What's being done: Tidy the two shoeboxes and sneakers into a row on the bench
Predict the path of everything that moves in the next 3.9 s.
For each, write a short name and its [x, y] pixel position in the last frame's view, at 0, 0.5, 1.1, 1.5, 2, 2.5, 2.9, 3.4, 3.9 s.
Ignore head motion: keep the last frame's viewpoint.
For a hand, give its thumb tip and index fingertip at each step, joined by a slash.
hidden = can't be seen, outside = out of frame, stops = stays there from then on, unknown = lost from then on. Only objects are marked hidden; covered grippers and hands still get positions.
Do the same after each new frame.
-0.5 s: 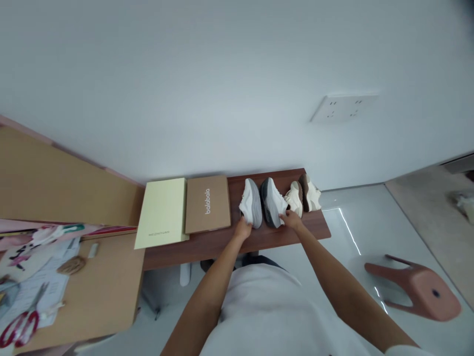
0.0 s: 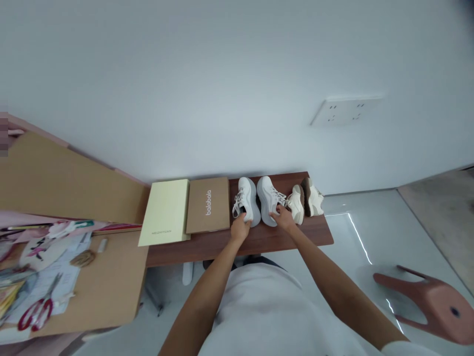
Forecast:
cream sneaker with brown sole: [295, 204] [295, 204] [295, 204] [295, 204] [295, 204] [294, 201] [286, 187] stops
cream sneaker with brown sole: [313, 198] [313, 198] [313, 198] [313, 198] [313, 195] [310, 193] [307, 187] [303, 185] [303, 185]
left hand: [250, 222]/[246, 214] [250, 221]/[249, 216] [250, 221]/[249, 218] [249, 220]/[247, 217] [288, 226]/[285, 213] [292, 221]/[290, 215] [290, 208]/[289, 195] stops
right hand: [271, 215]/[273, 211] [266, 213]/[262, 210] [261, 216]/[261, 210] [259, 217]/[260, 212] [313, 206]/[318, 200] [312, 211]/[311, 204] [307, 206]/[302, 200] [305, 202]/[300, 198] [302, 202]/[299, 196]

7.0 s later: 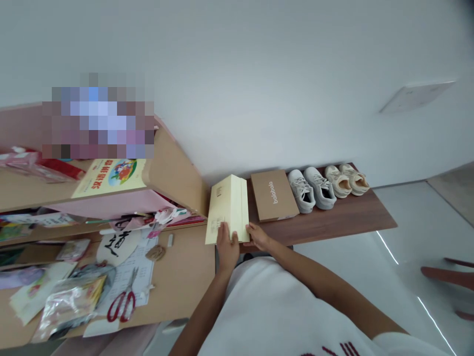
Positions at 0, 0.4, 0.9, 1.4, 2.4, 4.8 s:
cream sneaker with brown sole: [338, 182] [338, 182] [338, 182] [338, 182] [338, 182] [356, 179]
cream sneaker with brown sole: [354, 179] [354, 179] [354, 179] [354, 179] [354, 179] [380, 175]
left hand: [235, 234]/[226, 223] [249, 237]/[245, 223] [263, 208]/[259, 204] [296, 236]/[297, 222] [240, 230]/[224, 217] [353, 190]/[352, 192]
right hand: [244, 226]/[240, 226] [249, 223]/[245, 225] [289, 207]/[291, 203] unknown

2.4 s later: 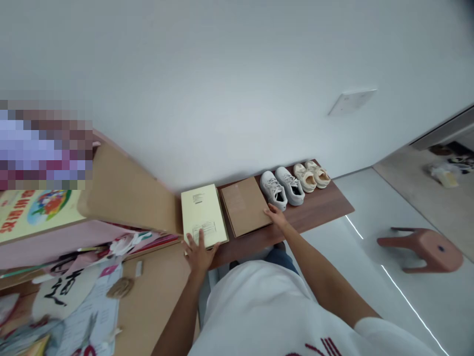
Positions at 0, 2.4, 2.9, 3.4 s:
cream sneaker with brown sole: [304, 178] [325, 172] [323, 178] [327, 178]
cream sneaker with brown sole: [318, 174] [335, 170] [332, 175] [329, 180]
left hand: [218, 242]/[200, 232] [318, 185]/[317, 186] [329, 197]/[315, 195] [267, 239]/[263, 234]
right hand: [265, 210]/[265, 206] [342, 174]/[338, 181] unknown

